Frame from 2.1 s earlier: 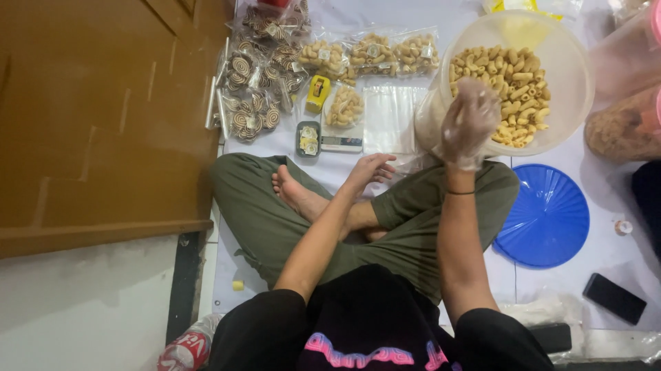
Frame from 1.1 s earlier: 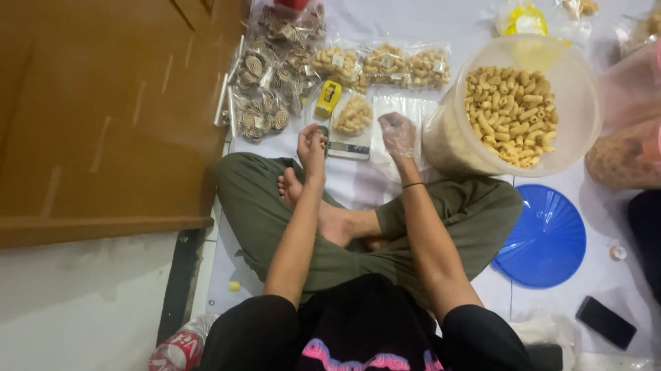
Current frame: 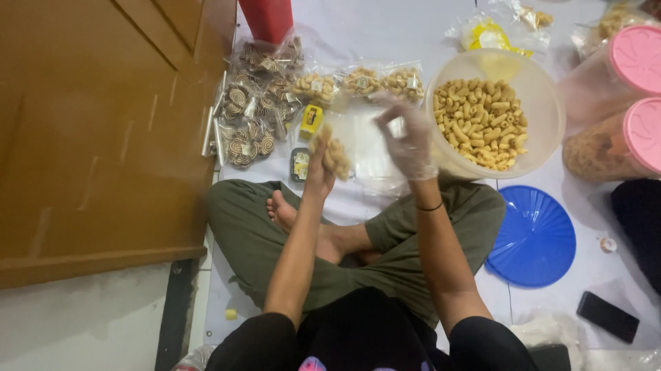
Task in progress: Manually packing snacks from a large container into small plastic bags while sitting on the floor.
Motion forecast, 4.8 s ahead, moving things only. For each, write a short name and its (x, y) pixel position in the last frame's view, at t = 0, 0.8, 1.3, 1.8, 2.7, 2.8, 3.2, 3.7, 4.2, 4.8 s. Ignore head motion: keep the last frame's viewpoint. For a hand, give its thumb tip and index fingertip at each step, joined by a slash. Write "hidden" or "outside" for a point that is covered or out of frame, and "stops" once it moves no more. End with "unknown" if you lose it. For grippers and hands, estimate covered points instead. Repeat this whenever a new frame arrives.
small clear bag of macaroni snacks: (335, 150) (370, 133) (364, 144) (367, 143) (363, 156) (363, 156) (363, 154) (363, 154) (362, 157) (358, 141)
small paper label: hidden hidden hidden hidden hidden hidden hidden hidden (309, 126) (324, 107)
left hand: (320, 140)/(329, 132) (317, 116)/(330, 107) (343, 121)/(352, 118) (297, 126)/(295, 117) (300, 154)/(299, 151) (298, 152)/(296, 151) (298, 149)/(297, 148) (297, 150)/(295, 144) (313, 130)/(313, 130) (367, 96)/(366, 93)
right hand: (369, 120)/(377, 124) (396, 122)/(392, 122) (387, 126)/(380, 125) (395, 136)/(390, 135) (388, 145)/(382, 143) (388, 145)/(382, 144) (386, 144)/(380, 143) (384, 141)/(378, 140) (380, 145)/(377, 144) (392, 129)/(379, 120)

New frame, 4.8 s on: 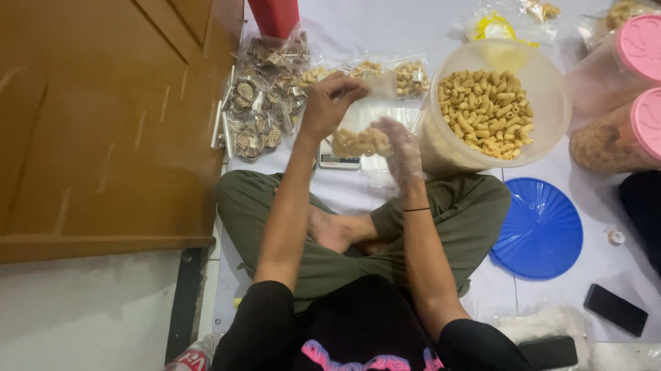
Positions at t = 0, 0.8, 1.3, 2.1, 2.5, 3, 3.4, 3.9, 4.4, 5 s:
small clear bag of macaroni snacks: (362, 137) (383, 129) (392, 130) (398, 131) (395, 126) (396, 136) (393, 140) (389, 146) stops
small paper label: (327, 104) (354, 67) (361, 87) (365, 126) (351, 98) (364, 102) (364, 110) (370, 132) (384, 140) (389, 144)
left hand: (368, 91)/(367, 87) (355, 70)/(355, 73) (356, 91)/(359, 89) (356, 129)/(358, 128) (345, 106)/(345, 102) (358, 110)/(357, 103) (360, 116)/(366, 104) (374, 139)/(373, 135) (378, 140)/(376, 136) (384, 140)/(380, 139)
right hand: (394, 124)/(382, 116) (393, 130)/(398, 117) (401, 133)/(410, 119) (410, 125)/(411, 116) (413, 122)/(411, 111) (427, 127)/(408, 120) (425, 127)/(406, 115) (416, 127)/(401, 116) (413, 133)/(400, 119) (400, 135)/(402, 119)

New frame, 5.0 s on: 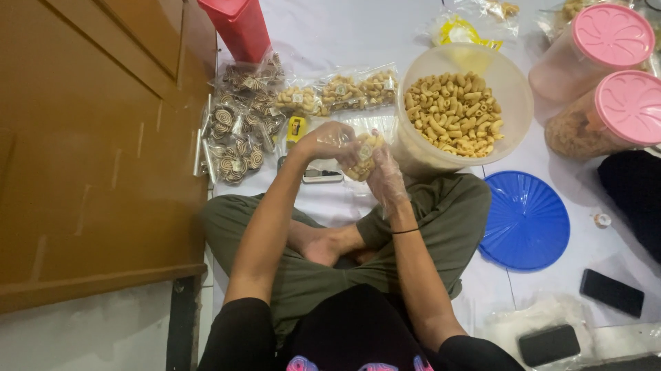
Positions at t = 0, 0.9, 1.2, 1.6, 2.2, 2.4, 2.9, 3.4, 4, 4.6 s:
small clear bag of macaroni snacks: (362, 157) (371, 151) (373, 139) (346, 143) (346, 159) (338, 161) (324, 153) (337, 166) stops
left hand: (358, 151)/(354, 150) (324, 103)/(343, 116) (343, 135)/(343, 122) (318, 124)/(332, 120) (329, 140)/(334, 138) (323, 140)/(328, 139) (303, 137)/(309, 134) (320, 133)/(324, 130) (323, 137)/(324, 133) (315, 156)/(318, 154)
right hand: (371, 145)/(373, 129) (381, 147)/(384, 135) (385, 140)/(387, 129) (383, 142)/(380, 129) (361, 140)/(367, 133) (403, 120)/(380, 110) (367, 123)/(353, 106) (354, 139)/(352, 129) (357, 138)/(357, 133) (354, 144)/(354, 145)

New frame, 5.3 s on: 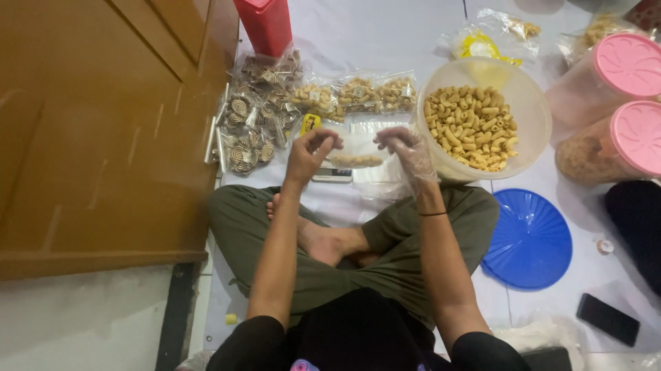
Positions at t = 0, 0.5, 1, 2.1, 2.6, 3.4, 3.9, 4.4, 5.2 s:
small clear bag of macaroni snacks: (354, 158) (357, 158) (371, 165) (358, 161) stops
left hand: (335, 142)/(337, 138) (342, 133)/(342, 129) (358, 140)/(359, 134) (337, 147)/(340, 142) (334, 147)/(341, 143) (337, 145)/(340, 140) stops

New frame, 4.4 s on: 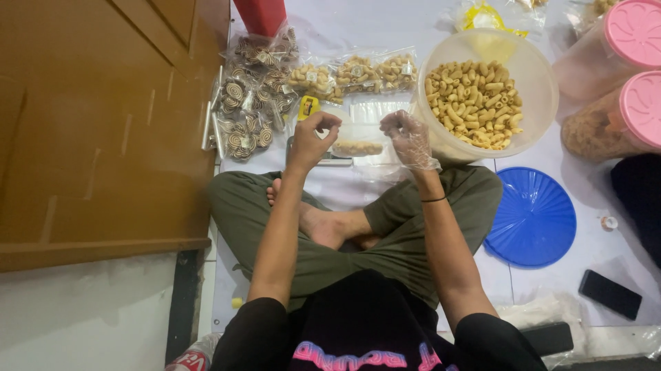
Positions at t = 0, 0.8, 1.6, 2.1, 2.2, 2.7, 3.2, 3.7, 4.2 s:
left hand: (336, 129)/(339, 123) (336, 131)/(339, 125) (332, 126)/(337, 121) (336, 128)/(337, 123) (334, 127)/(337, 122) (338, 128)/(338, 122) (339, 128)/(341, 124) (340, 125)/(340, 118) (358, 130)/(357, 129)

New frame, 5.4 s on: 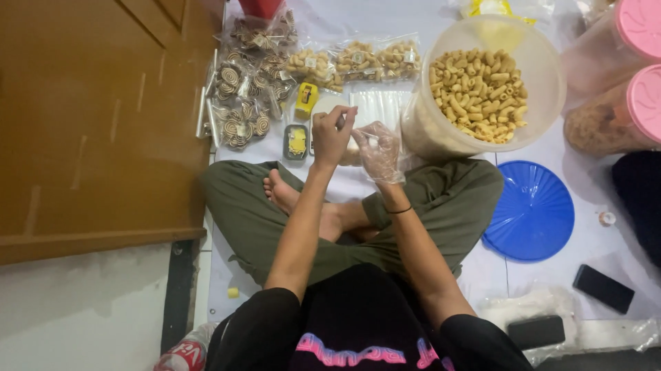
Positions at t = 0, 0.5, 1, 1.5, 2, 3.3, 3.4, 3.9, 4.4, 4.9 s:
small clear bag of macaroni snacks: (352, 151) (364, 137) (364, 143) (360, 146) (362, 146) (365, 146) (365, 145) (364, 143) (361, 139) (368, 146)
left hand: (354, 109)/(351, 117) (313, 116)/(306, 110) (304, 107)/(301, 103) (299, 107)/(299, 107) (303, 107)/(302, 108) (300, 114)/(298, 113) (300, 114)/(299, 114) (296, 116)/(295, 118) (344, 123)/(334, 103) (367, 126)/(357, 111)
right hand: (350, 130)/(353, 134) (377, 119)/(378, 121) (379, 126)/(379, 128) (373, 130)/(374, 132) (376, 130)/(378, 132) (377, 129)/(379, 132) (377, 129)/(379, 131) (377, 127)/(379, 129) (375, 116)/(372, 115) (373, 118)/(370, 117)

